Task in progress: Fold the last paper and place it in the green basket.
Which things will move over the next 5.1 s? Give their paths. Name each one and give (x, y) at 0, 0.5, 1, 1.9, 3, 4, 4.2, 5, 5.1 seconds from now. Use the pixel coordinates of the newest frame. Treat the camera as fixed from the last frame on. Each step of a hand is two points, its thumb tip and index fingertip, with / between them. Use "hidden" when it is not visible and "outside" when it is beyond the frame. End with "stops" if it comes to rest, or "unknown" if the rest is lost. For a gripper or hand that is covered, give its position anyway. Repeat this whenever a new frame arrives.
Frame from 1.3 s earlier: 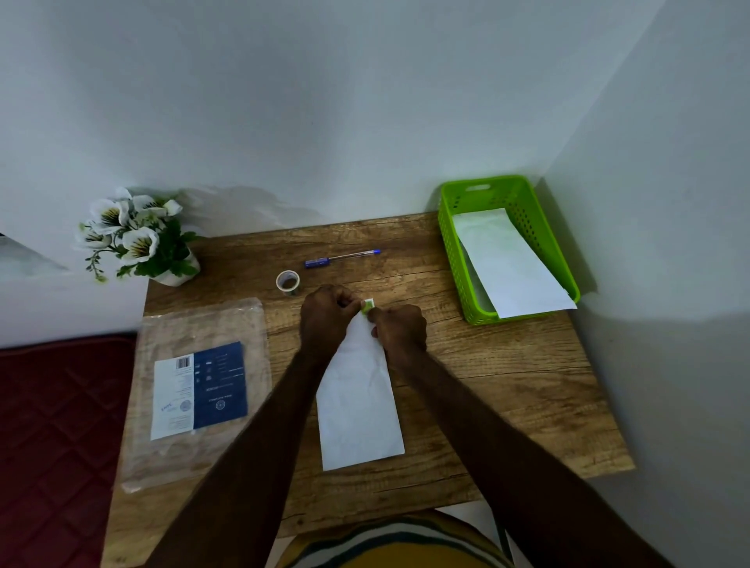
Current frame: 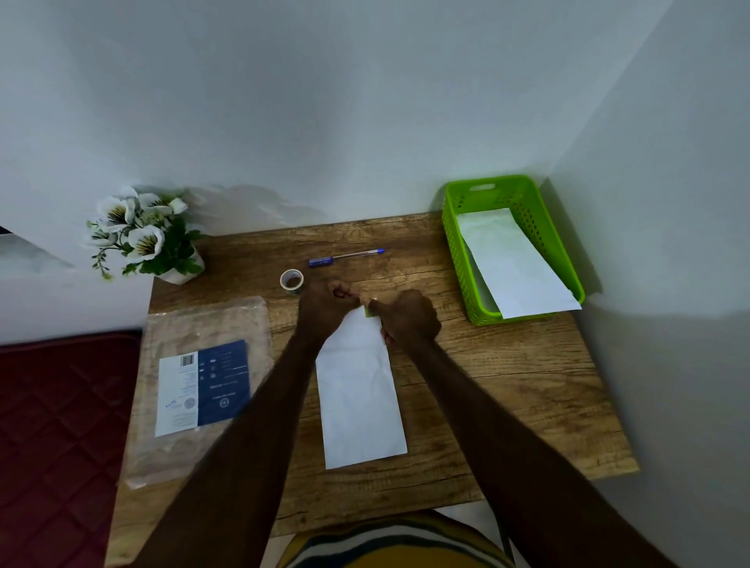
left hand: (360, 300)/(358, 297) (359, 300)/(358, 297) (362, 298)/(357, 298) (356, 298)/(356, 299) (336, 304)/(329, 306) (321, 301)/(331, 304) stops
right hand: (366, 299)/(391, 312) (369, 301)/(384, 328) (367, 301)/(382, 327) (393, 313)/(389, 332) (378, 388)/(409, 379) (384, 394)/(376, 383) (382, 393)/(375, 384) stops

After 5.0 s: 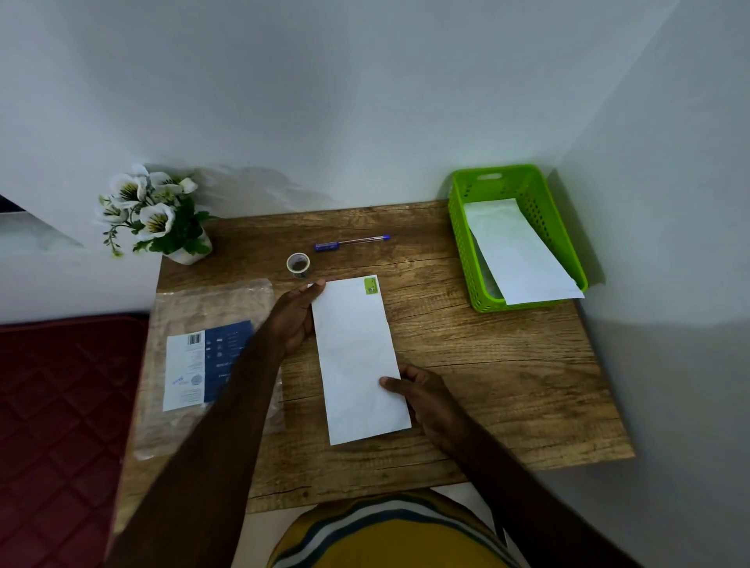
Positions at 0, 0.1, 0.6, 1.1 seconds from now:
white envelope with green stamp: (357, 357) (358, 357) (478, 263) (521, 252)
left hand: (325, 283)/(337, 286) (325, 284)/(336, 287) (306, 271)/(337, 283) (307, 272)/(336, 282)
right hand: (380, 378)/(378, 367) (381, 377)/(378, 367) (494, 285)/(490, 280) (514, 267)/(522, 267)

